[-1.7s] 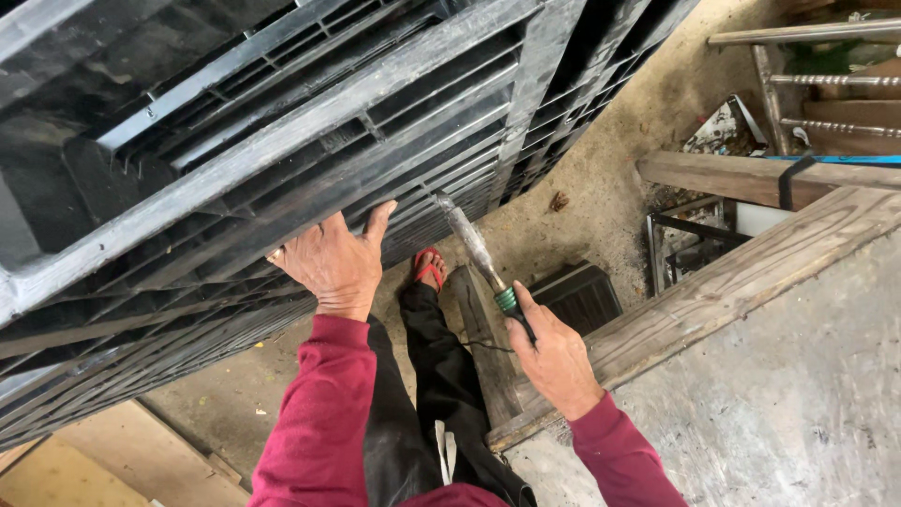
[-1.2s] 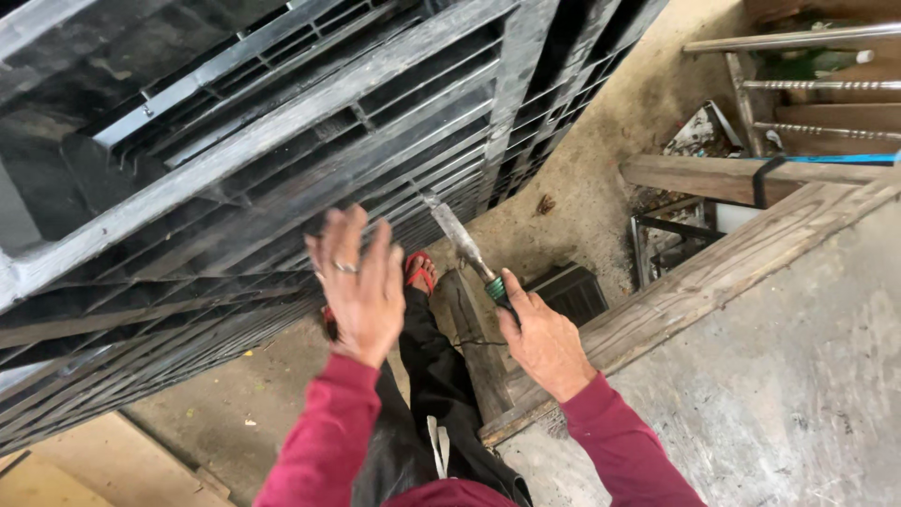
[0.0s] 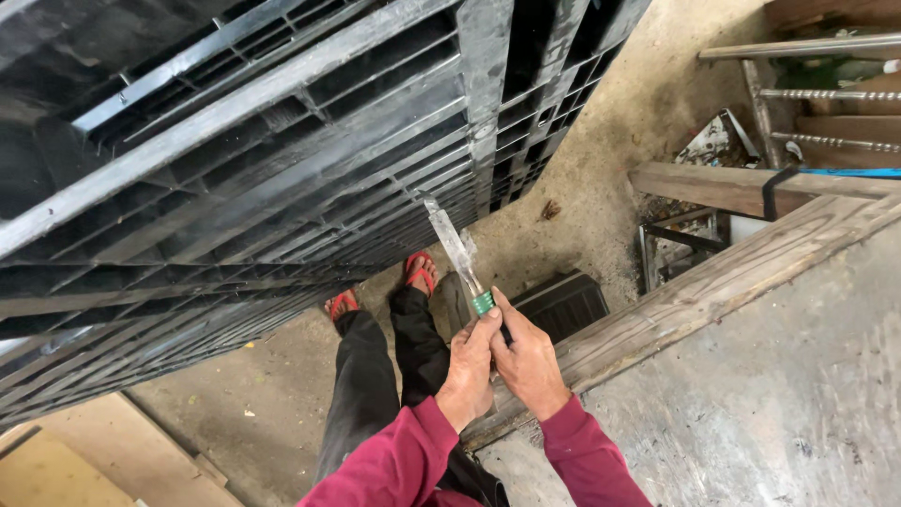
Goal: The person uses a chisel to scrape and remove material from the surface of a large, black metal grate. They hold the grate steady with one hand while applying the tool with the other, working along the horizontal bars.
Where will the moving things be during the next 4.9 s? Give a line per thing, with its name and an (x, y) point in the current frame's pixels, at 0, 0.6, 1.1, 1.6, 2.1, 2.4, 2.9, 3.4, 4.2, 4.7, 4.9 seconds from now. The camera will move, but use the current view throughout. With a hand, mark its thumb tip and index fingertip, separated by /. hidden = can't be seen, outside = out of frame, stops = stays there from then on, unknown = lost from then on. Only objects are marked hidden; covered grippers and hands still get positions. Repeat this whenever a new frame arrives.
chisel-tipped soldering iron with green and black handle: (472, 283) (464, 284) (469, 282) (452, 261) (444, 244) (444, 242) (442, 245) (440, 246) (441, 243) (445, 252) (447, 252)
left hand: (491, 312)/(505, 310) (485, 309)/(498, 318) (475, 300)/(497, 309) (477, 264)/(494, 283) (465, 245)/(494, 262) (464, 241)/(495, 257) (464, 242)/(495, 257) (462, 245)/(493, 262) (459, 243)/(490, 257) (465, 254)/(493, 264) (466, 253)/(489, 269)
right hand: (494, 327)/(498, 288) (484, 326)/(489, 286) (483, 333)/(488, 290) (477, 292)/(460, 284) (468, 272)/(471, 278) (469, 273)/(470, 270) (463, 272)/(454, 268) (462, 275)/(459, 275) (466, 275)/(466, 271) (464, 294)/(465, 273) (470, 288)/(468, 278)

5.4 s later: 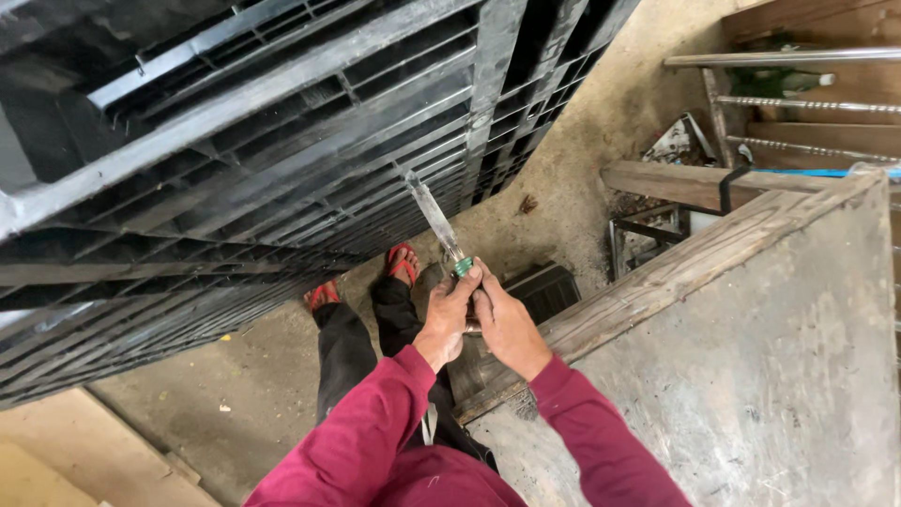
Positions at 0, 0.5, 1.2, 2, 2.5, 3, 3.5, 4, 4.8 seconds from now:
chisel-tipped soldering iron with green and black handle: (456, 256) (463, 266) (471, 248) (454, 279) (397, 301) (385, 291) stops
left hand: (474, 269)/(480, 277) (479, 286)/(479, 291) (483, 264)/(489, 272) (468, 298)/(470, 308) (409, 326)/(405, 328) (394, 313)/(388, 316) stops
right hand: (476, 293)/(476, 254) (480, 307)/(482, 273) (490, 287)/(489, 250) (470, 320)/(472, 291) (396, 343)/(410, 311) (375, 317)/(390, 292) stops

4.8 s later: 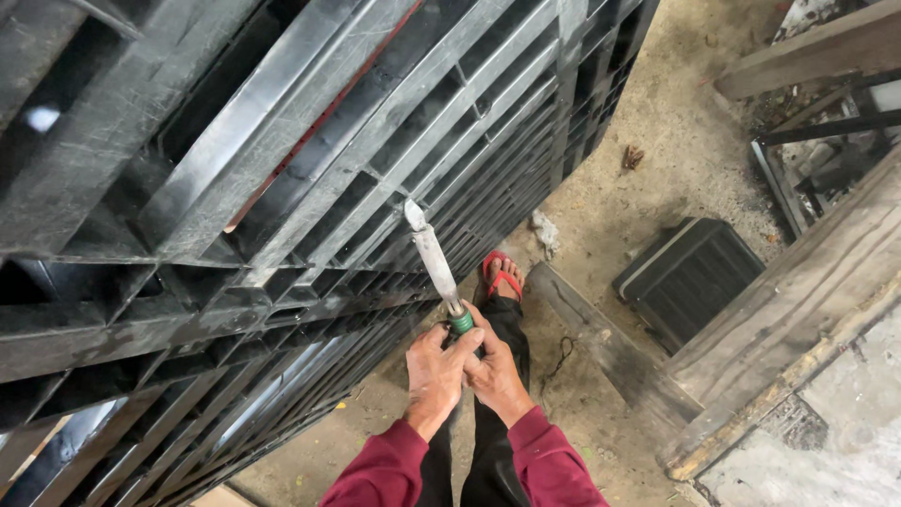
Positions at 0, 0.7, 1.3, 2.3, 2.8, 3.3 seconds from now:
chisel-tipped soldering iron with green and black handle: (455, 306) (464, 318) (459, 317) (452, 345) (437, 339) (420, 335)
left hand: (478, 333)/(468, 336) (490, 345)/(492, 344) (487, 350)/(491, 363) (468, 382)/(459, 402) (457, 371)/(452, 376) (437, 366)/(425, 374)
right hand: (455, 350)/(459, 309) (471, 364)/(481, 313) (476, 376)/(486, 310) (451, 404)/(464, 355) (440, 389)/(449, 348) (410, 382)/(424, 337)

